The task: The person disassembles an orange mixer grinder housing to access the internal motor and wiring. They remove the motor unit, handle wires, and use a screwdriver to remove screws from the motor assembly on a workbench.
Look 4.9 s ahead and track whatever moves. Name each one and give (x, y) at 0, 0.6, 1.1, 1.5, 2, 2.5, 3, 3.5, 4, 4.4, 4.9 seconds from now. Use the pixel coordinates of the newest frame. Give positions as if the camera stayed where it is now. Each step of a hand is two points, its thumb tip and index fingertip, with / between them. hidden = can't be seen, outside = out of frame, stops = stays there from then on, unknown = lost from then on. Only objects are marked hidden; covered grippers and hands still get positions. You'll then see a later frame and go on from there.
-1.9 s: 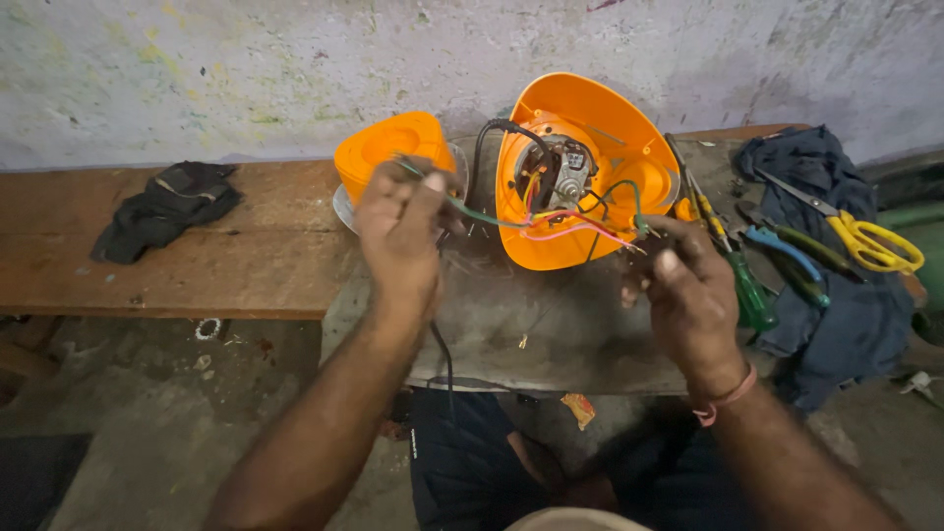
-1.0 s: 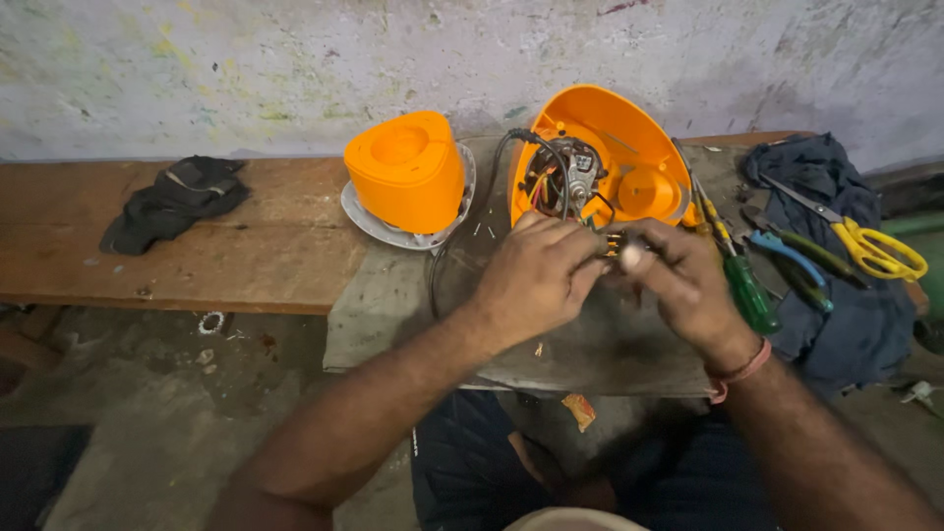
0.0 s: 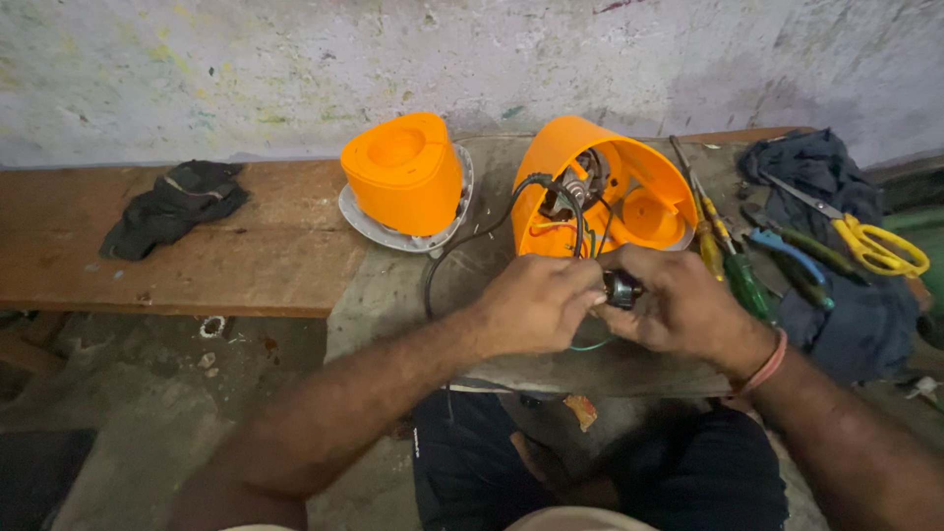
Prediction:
orange mixer housing shell with power cord: (605, 189) (605, 189) (602, 209) (616, 218) (655, 227) (658, 228) (651, 258) (454, 105) (220, 44) (217, 86) (274, 163)
black rotary switch with colored wires: (619, 289) (653, 263) (615, 265) hidden hidden hidden hidden (641, 326) stops
left hand: (596, 299)/(585, 292) (587, 310)/(585, 288) (529, 249)/(506, 215) (522, 241)/(513, 204) (538, 247)/(530, 223) (543, 240)/(536, 228) (527, 261)/(542, 252) (341, 151)/(361, 143) (150, 53)/(192, 55) (191, 108)/(202, 97) (252, 175)/(238, 192)
right hand: (598, 318)/(599, 276) (628, 289)/(641, 242) (596, 277)/(603, 240) (600, 266)/(598, 220) (604, 267)/(614, 223) (611, 242)/(615, 233) (883, 219)/(823, 202) (666, 251)/(669, 243) (652, 262)/(662, 260) (651, 262)/(665, 256) (617, 349)/(655, 346)

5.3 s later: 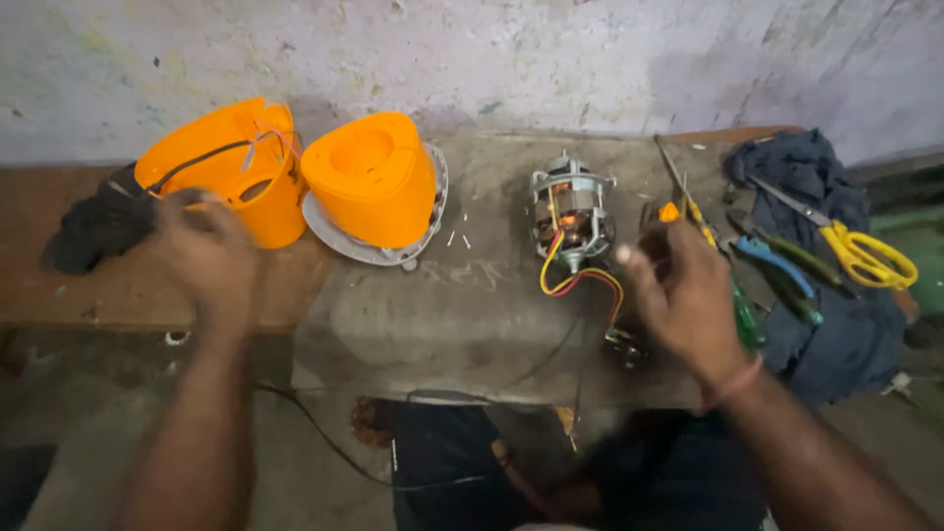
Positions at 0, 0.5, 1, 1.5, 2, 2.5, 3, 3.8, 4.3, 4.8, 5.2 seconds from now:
metal electric motor: (571, 208) (567, 200) (552, 185) (548, 199) (545, 180) (555, 182) stops
left hand: (219, 192)/(206, 190) (552, 140)/(559, 144) (512, 163)/(514, 173) (498, 168)/(494, 173) (498, 165)/(491, 172) (501, 167)/(495, 172) (502, 164)/(499, 190) (500, 164)/(497, 173) (500, 160)/(501, 174) (498, 161)/(496, 174) (500, 171)/(495, 171)
right hand: (622, 255)/(649, 248) (585, 239)/(599, 228) (598, 184)/(594, 174) (603, 196)/(604, 187) (596, 196)/(597, 170) (606, 201)/(612, 168) (604, 202)/(610, 168) (603, 201)/(607, 168) (605, 201)/(609, 168) (608, 200)/(610, 181) (610, 200)/(610, 184)

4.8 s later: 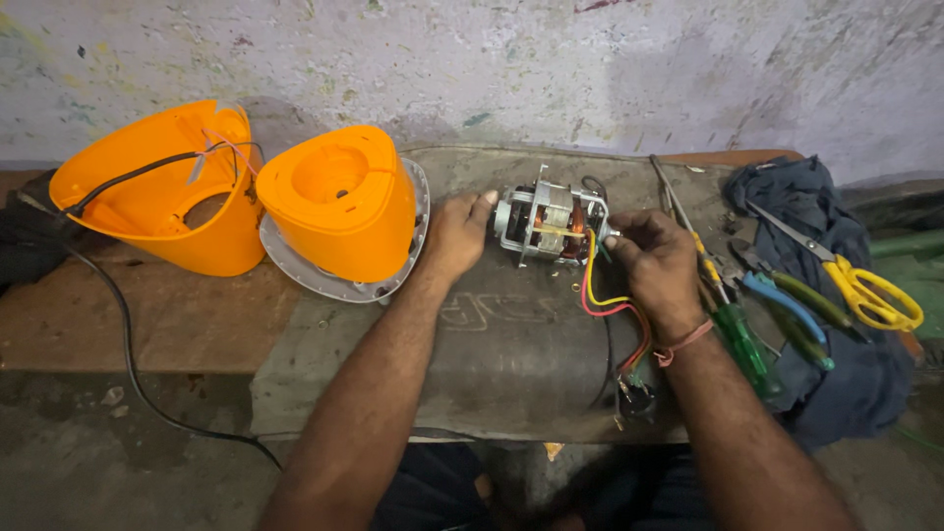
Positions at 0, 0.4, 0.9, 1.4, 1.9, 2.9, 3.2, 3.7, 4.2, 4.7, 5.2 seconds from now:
metal electric motor: (550, 221) (553, 223) (551, 224) (549, 223) (546, 224) (557, 213) (556, 214) (548, 210) (536, 201) (532, 185) (521, 174)
left hand: (491, 193)/(487, 205) (493, 205)/(487, 204) (492, 197)/(487, 205) (491, 204)/(483, 207) (488, 198)/(485, 210) (508, 203)/(500, 165) (533, 233)/(509, 172) (521, 224)/(497, 185) (511, 204)/(478, 151) (508, 192)/(477, 150) (494, 179)/(467, 153)
right hand: (611, 243)/(613, 223) (613, 243)/(614, 225) (614, 242)/(617, 235) (615, 243)/(618, 234) (616, 245)/(615, 237) (615, 245)/(622, 243) (614, 240)/(618, 230) (585, 324)/(627, 276) (654, 248)/(666, 227) (653, 182)/(650, 143) (528, 268)/(527, 244)

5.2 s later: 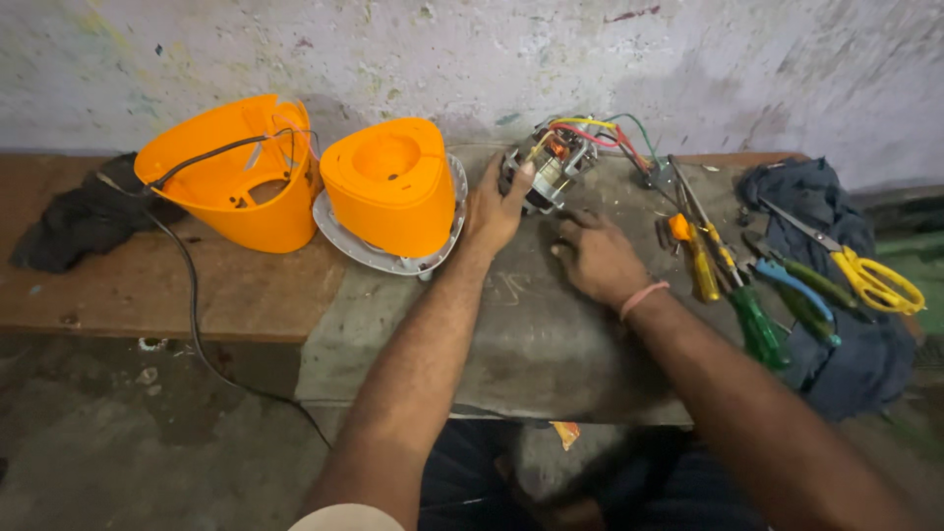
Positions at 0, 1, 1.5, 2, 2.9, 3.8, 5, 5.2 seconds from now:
metal electric motor: (550, 165) (556, 167) (554, 172) (559, 172) (597, 175) (587, 180) (571, 222) (568, 224)
left hand: (527, 168)/(499, 148) (539, 173)/(517, 155) (538, 178)/(506, 155) (545, 185)/(506, 156) (547, 186)/(561, 186) (555, 160)/(557, 146) (534, 236)/(535, 214) (539, 239)/(538, 218)
right hand: (556, 249)/(555, 228) (505, 293)/(496, 265) (650, 285)/(649, 266) (643, 277)/(646, 262) (601, 208)/(617, 205) (619, 214)/(622, 210) (610, 210)/(604, 192) (610, 210)/(603, 198)

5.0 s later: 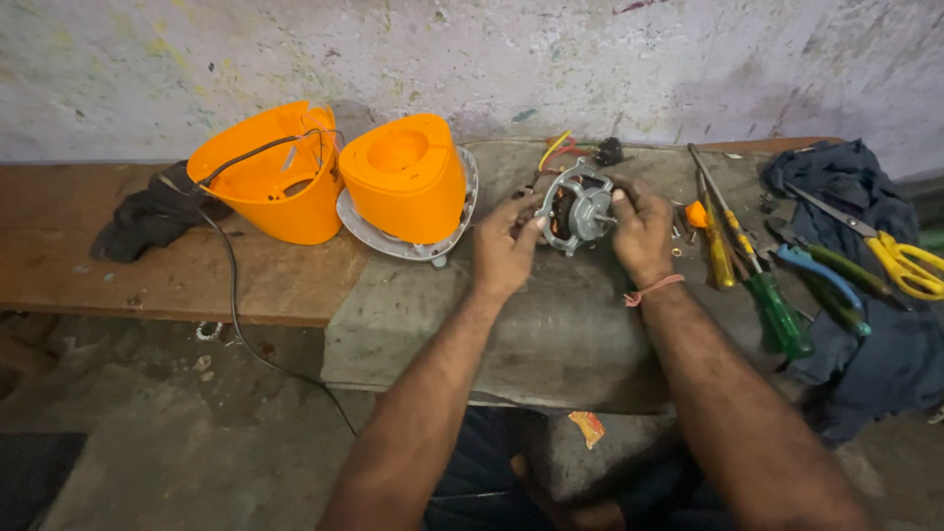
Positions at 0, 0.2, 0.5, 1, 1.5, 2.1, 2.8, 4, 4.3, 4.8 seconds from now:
right hand: (616, 193)/(610, 176) (615, 194)/(610, 182) (616, 194)/(632, 206) (598, 224)/(613, 226) (601, 213)/(615, 238) (603, 218)/(615, 232) (606, 212)/(617, 234) (600, 221)/(614, 227) (596, 215)/(610, 236) (657, 213)/(681, 223)

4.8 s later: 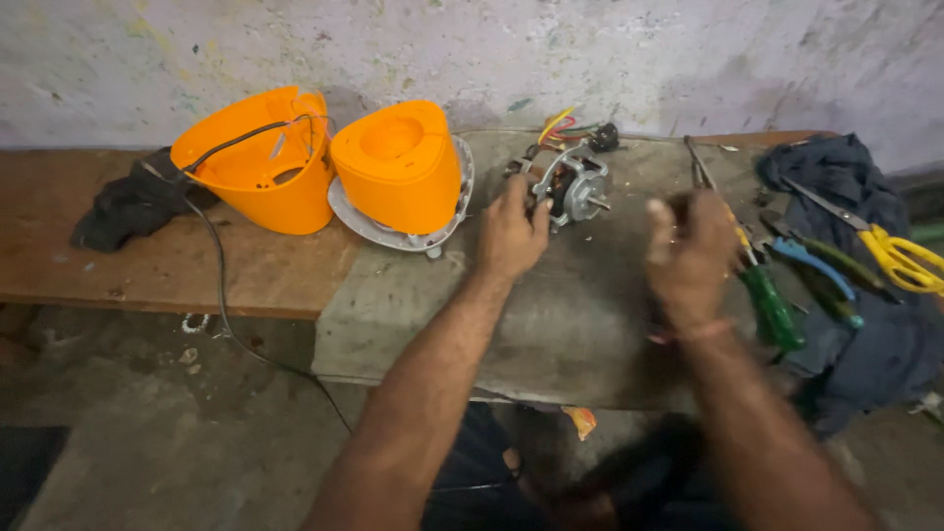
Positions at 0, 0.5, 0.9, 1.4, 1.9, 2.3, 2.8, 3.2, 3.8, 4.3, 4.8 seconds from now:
long green-handled screwdriver: (745, 248) (735, 231) (772, 217) (694, 276) (690, 306) (695, 291) (701, 277) (706, 274) (709, 252) (712, 250) (755, 188)
left hand: (548, 200)/(535, 180) (547, 195)/(537, 172) (548, 195)/(539, 170) (551, 190)/(539, 180) (548, 192)/(539, 177) (552, 198)/(539, 171) (565, 198)/(540, 171) (565, 196)/(542, 169) (561, 193)/(545, 167) (558, 205)/(545, 171) (558, 200)/(543, 159)
right hand: (656, 203)/(680, 213) (750, 304)/(783, 274) (800, 288)/(826, 265) (736, 366)/(755, 335) (775, 399)/(771, 351) (773, 383)/(779, 340) (780, 368)/(787, 343) (792, 356)/(800, 334) (814, 314)/(804, 280) (833, 314)/(820, 279) (788, 308)/(812, 302)

